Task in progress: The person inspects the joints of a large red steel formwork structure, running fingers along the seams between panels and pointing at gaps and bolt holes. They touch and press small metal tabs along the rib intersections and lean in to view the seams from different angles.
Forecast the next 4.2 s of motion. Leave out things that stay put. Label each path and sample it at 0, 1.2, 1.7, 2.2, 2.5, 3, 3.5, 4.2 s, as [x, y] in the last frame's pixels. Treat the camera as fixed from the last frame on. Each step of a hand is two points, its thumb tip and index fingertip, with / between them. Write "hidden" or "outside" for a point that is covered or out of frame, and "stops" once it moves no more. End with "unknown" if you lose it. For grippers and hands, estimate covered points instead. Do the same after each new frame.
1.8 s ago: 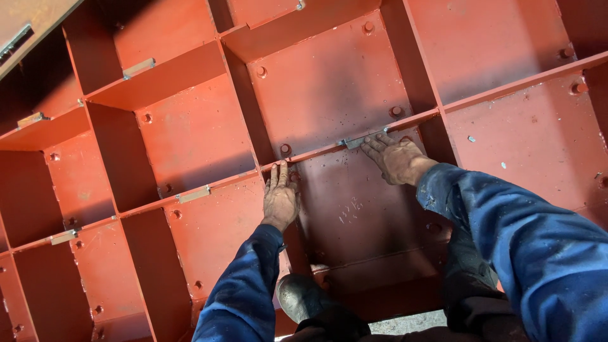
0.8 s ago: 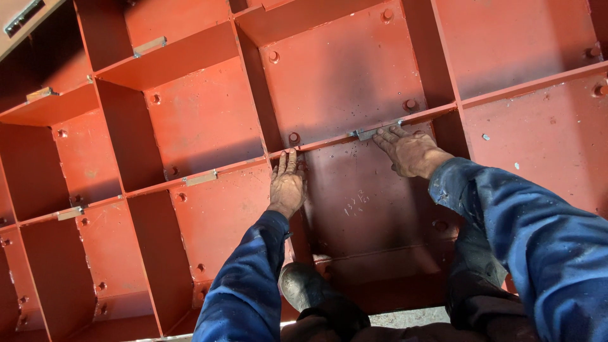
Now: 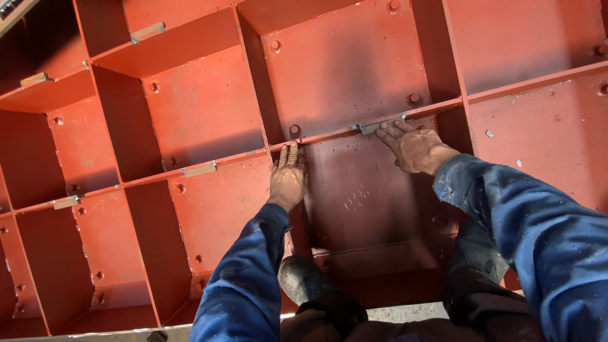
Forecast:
left hand: [304, 176]/[301, 162] [302, 177]/[299, 166] [301, 167]/[294, 140] [298, 168]/[291, 138] stops

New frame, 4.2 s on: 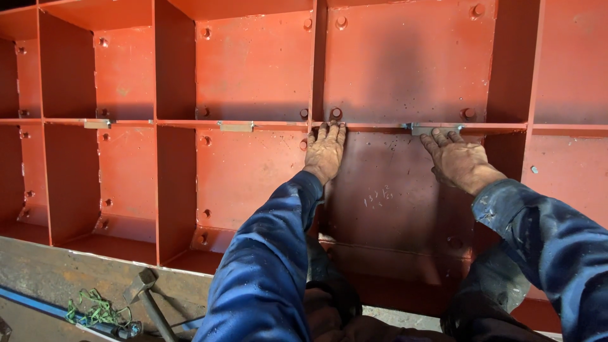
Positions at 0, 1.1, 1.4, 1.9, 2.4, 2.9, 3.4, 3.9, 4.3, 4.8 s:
left hand: [334, 149]/[341, 122] [333, 152]/[342, 122] [332, 152]/[343, 124] [333, 158]/[343, 130] [338, 159]/[342, 143] [338, 157]/[341, 146] [339, 160]/[339, 149] [332, 164]/[338, 145] [323, 148]/[328, 132] [306, 153]/[308, 126]
right hand: [435, 167]/[426, 137] [437, 169]/[426, 136] [436, 172]/[426, 138] [438, 172]/[427, 138] [439, 173]/[430, 139] [440, 174]/[432, 139] [437, 174]/[432, 136] [441, 172]/[431, 142] [439, 178]/[429, 142] [441, 180]/[427, 141]

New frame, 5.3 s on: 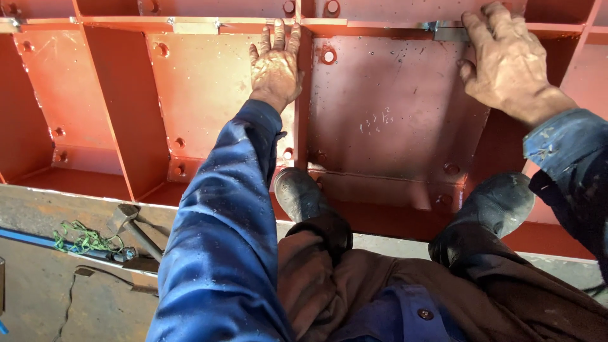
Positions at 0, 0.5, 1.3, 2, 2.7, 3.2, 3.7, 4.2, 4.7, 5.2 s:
left hand: [300, 73]/[294, 22] [298, 62]/[314, 13] [331, 59]/[355, 7] [309, 52]/[307, 48] [296, 66]/[295, 66] [156, 81]/[139, 76] [189, 151]/[175, 152] [214, 146]/[209, 163] [242, 156]/[238, 166] [266, 141]/[257, 143]
right hand: [466, 68]/[472, 17] [460, 68]/[455, 25] [446, 79]/[439, 20] [452, 81]/[445, 25] [456, 91]/[442, 36] unknown

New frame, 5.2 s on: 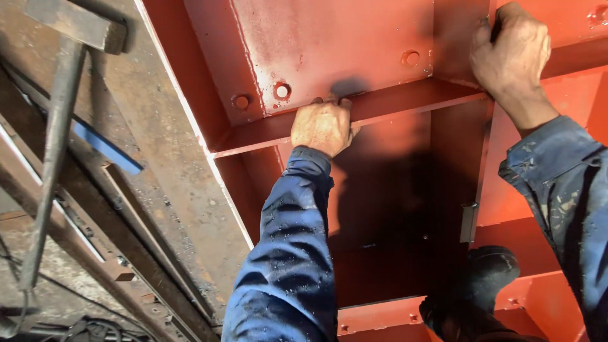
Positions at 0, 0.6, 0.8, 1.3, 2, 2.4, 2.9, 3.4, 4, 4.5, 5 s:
left hand: [356, 127]/[340, 112] [381, 120]/[370, 107] [379, 113]/[374, 102] [379, 112]/[372, 104] [373, 123]/[361, 109] [364, 131]/[351, 117] [338, 135]/[322, 130] [328, 136]/[311, 131] [327, 129]/[307, 128] [320, 126]/[301, 124] [311, 121]/[290, 122]
right hand: [488, 29]/[498, 29] [512, 50]/[517, 61] [513, 62]/[517, 67] [508, 51]/[515, 62] [492, 43]/[496, 57] [481, 44]/[485, 54] [435, 21]/[438, 23] [410, 9]/[423, 13] [407, 17]/outside [412, 19]/outside outside

